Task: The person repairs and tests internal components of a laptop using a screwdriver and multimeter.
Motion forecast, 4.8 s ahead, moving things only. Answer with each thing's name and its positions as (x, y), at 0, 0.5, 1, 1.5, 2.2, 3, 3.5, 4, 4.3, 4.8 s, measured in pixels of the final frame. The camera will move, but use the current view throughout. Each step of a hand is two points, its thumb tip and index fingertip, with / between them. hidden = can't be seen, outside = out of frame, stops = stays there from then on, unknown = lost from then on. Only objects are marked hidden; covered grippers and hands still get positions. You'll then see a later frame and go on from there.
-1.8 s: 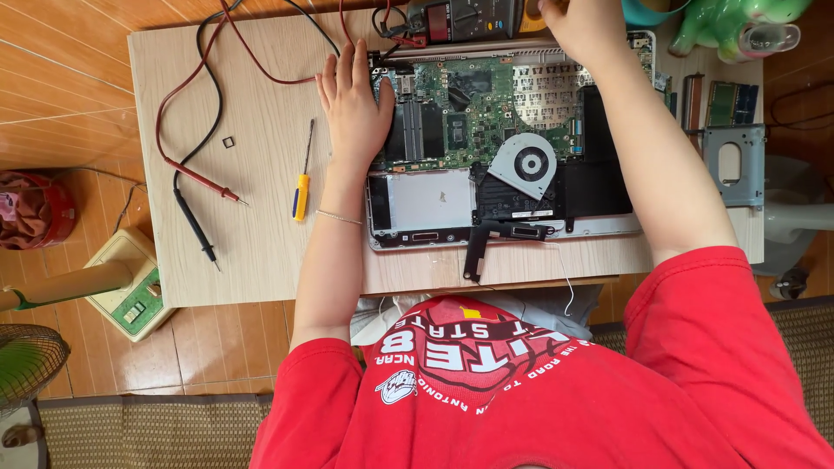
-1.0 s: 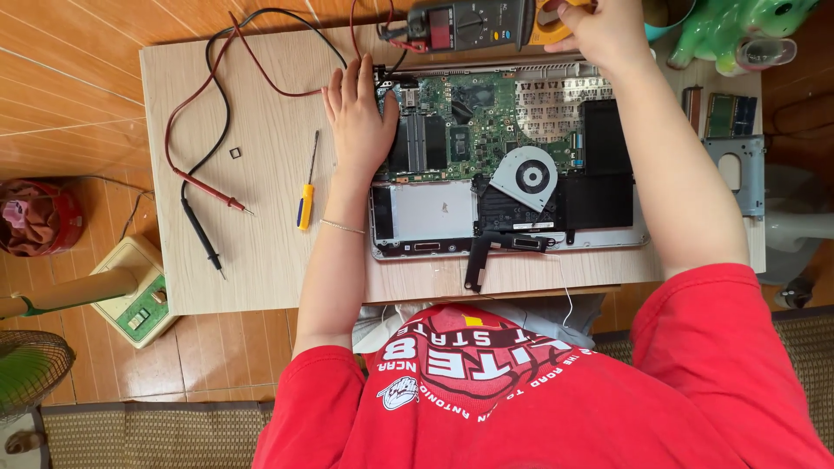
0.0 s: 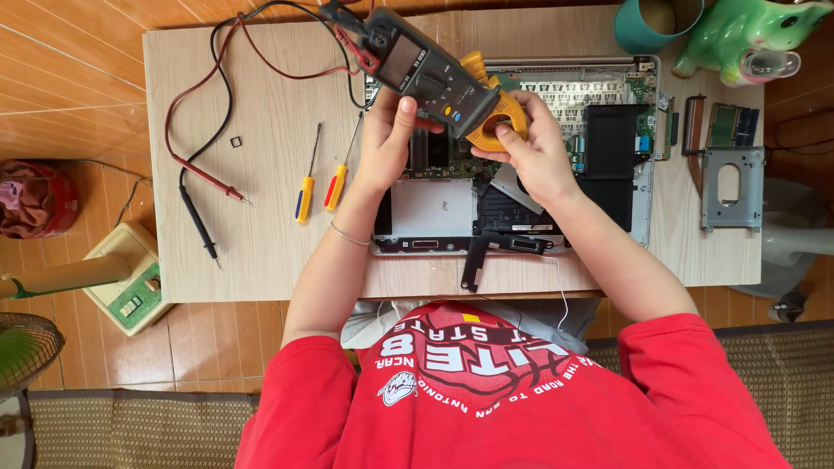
gray and yellow clamp multimeter: (440, 81) (446, 89) (477, 77) (506, 56) (514, 76) (526, 109) (516, 112) stops
red test probe: (216, 182) (216, 182) (216, 182) (203, 181) (270, 179) (397, 176) (403, 190) (419, 200) (411, 207) (415, 217)
black test probe: (199, 225) (199, 225) (199, 225) (199, 225) (216, 212) (407, 174) (415, 189) (430, 196) (423, 206) (418, 211)
left hand: (409, 99)/(424, 79) (410, 100)/(425, 76) (233, 88)/(229, 83) (207, 184)/(168, 197) (175, 185)/(165, 188) (422, 180)/(405, 172) (433, 191)/(416, 185) (442, 203)/(430, 191) (445, 208)/(434, 205) (437, 211)/(427, 205)
right hand: (502, 123)/(502, 101) (517, 115)/(482, 97) (501, 124)/(483, 108) (529, 97)/(510, 90) (534, 101)/(514, 93) (554, 100)/(524, 98) (541, 107)/(514, 104) stops

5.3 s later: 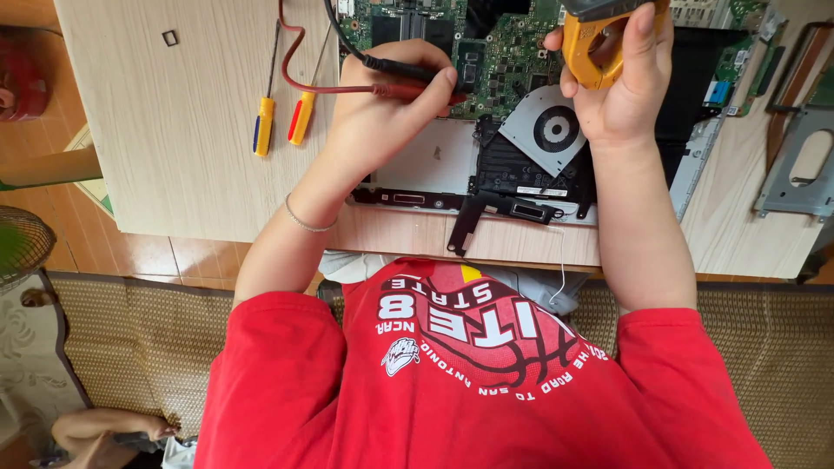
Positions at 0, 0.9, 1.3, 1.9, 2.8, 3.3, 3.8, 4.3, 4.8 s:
gray and yellow clamp multimeter: (607, 26) (615, 26) (616, 26) (612, 27) (604, 28) (602, 26) (601, 29) (600, 36) (596, 39)
black test probe: (410, 70) (413, 82) (408, 82) (412, 62) (424, 95) (410, 86) (416, 80) (407, 71) (420, 77)
left hand: (451, 75)/(448, 79) (450, 74)/(434, 74) (447, 73)/(434, 77) (452, 71)/(442, 80) (459, 98)/(457, 85) (433, 77)/(437, 73) (450, 71)/(445, 69) (442, 61)/(444, 65) (458, 75)/(452, 70)

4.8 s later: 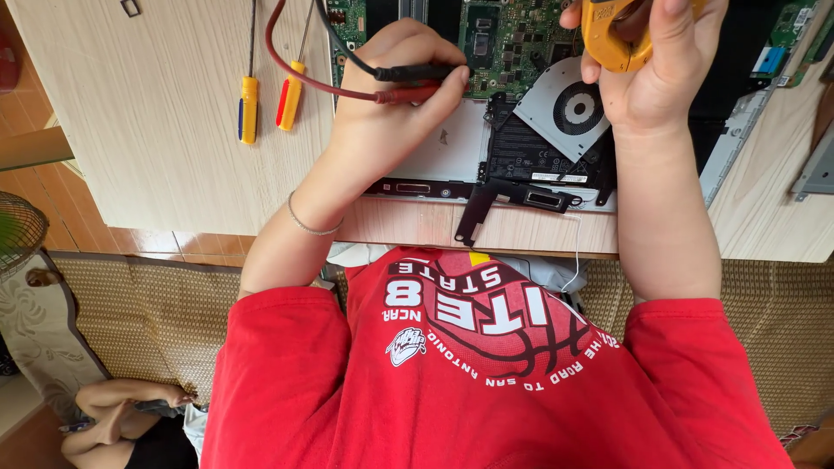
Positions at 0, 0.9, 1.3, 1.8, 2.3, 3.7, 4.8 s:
gray and yellow clamp multimeter: (625, 23) (611, 26) (610, 24) (604, 23) (602, 21) outside outside
red test probe: (417, 94) (458, 71) (433, 84) (452, 74) (453, 72) (452, 107) (454, 107)
black test probe: (420, 73) (471, 45) (446, 59) (461, 45) (456, 44) (459, 89) (461, 91)
left hand: (462, 73)/(455, 67) (496, 65)/(481, 50) (482, 67)/(468, 59) (495, 47)/(477, 44) (489, 47)/(469, 52) (489, 87)/(479, 87) (489, 88)/(479, 87)
right hand: (683, 4)/outside (667, 1)/outside outside outside outside (686, 43)/outside (688, 45)/outside

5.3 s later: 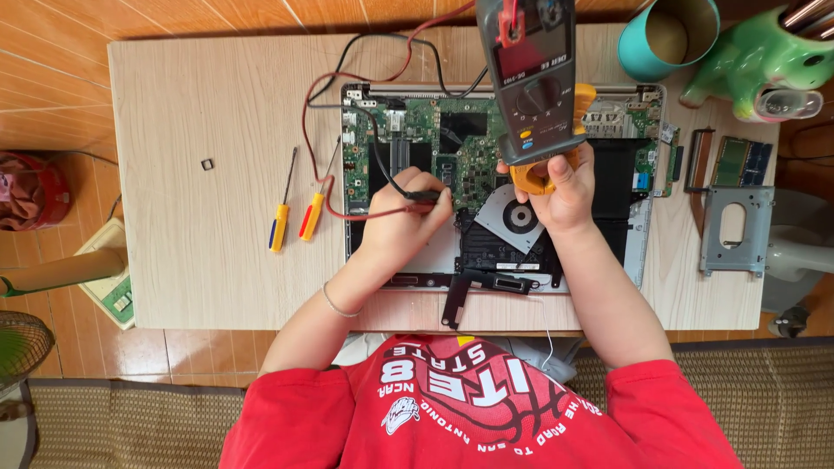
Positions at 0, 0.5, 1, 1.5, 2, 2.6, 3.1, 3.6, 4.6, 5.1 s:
gray and yellow clamp multimeter: (534, 83) (539, 99) (542, 107) (545, 105) (538, 86) (537, 87) (573, 85) (634, 80) (642, 89) (433, 128)
red test probe: (422, 208) (409, 191) (415, 188) (416, 189) (416, 194) (417, 197) (416, 202) (411, 205) (398, 206) (391, 203)
black test probe: (425, 197) (415, 179) (417, 177) (419, 177) (419, 182) (420, 187) (420, 190) (414, 192) (403, 192) (403, 191)
left hand: (448, 194)/(441, 195) (444, 178)/(437, 176) (444, 175)/(436, 177) (444, 176)/(433, 178) (444, 181)/(435, 183) (445, 187)/(437, 189) (445, 192)/(436, 194) (444, 189)/(437, 189) (441, 184)/(437, 189) (439, 198)/(427, 155)
right hand: (561, 160)/(530, 134) (565, 156)/(534, 135) (565, 149)/(534, 131) (565, 148)/(537, 127) (564, 153)/(536, 128) (563, 160)/(539, 131) (590, 168)/(569, 126) (650, 153)/(639, 116) (646, 142)/(647, 103) (476, 208)/(473, 149)

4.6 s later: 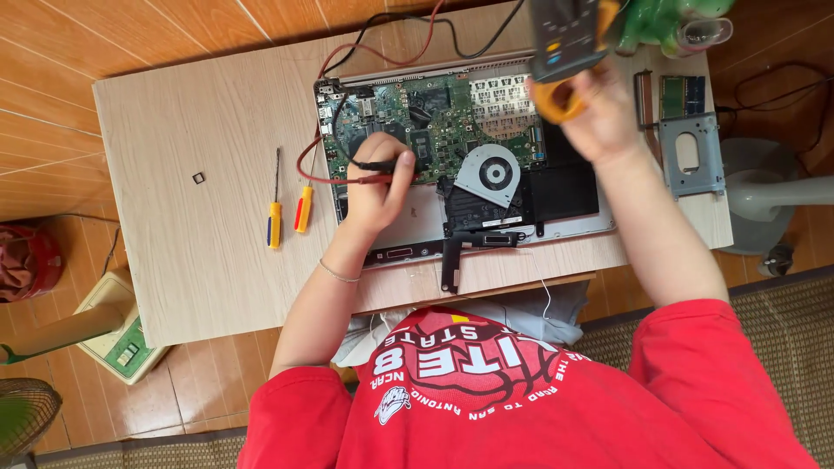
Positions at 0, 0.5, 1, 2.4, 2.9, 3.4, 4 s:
gray and yellow clamp multimeter: (567, 33) (394, 100) (372, 138) (404, 122) (483, 17) (498, 39) (488, 106)
red test probe: (375, 180) (368, 176) (366, 185) (388, 186) (345, 191) (379, 170) (326, 41)
black test probe: (378, 165) (378, 163) hidden (385, 170) (339, 183) (365, 165) hidden
teal cup: (588, 1) (588, 1) hidden (426, 57) stops
left hand: (411, 151)/(409, 158) (411, 164)/(393, 126) (403, 166)/(391, 148) (423, 162)/(391, 131) (353, 155)/(353, 125) (377, 130)/(374, 98) (342, 29)/(342, 17)
right hand: (581, 77)/(575, 46) (447, 169)/(434, 116) unknown

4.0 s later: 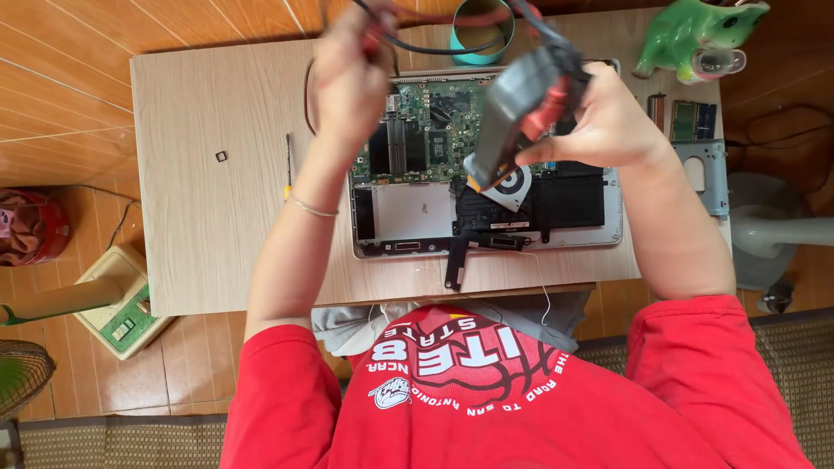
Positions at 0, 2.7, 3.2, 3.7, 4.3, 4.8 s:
gray and yellow clamp multimeter: (521, 115) hidden hidden (477, 54) (477, 64) hidden
red test probe: (373, 42) (355, 103) (373, 141) (390, 175) (430, 314) (455, 311)
black test probe: hidden (352, 89) (370, 129) (385, 163) (446, 291) (459, 299)
left hand: (389, 32)/(391, 21) (360, 70)/(340, 33) (378, 100)/(371, 65) (406, 134)/(400, 107) (475, 300)/(471, 256) (486, 323)/(448, 309)

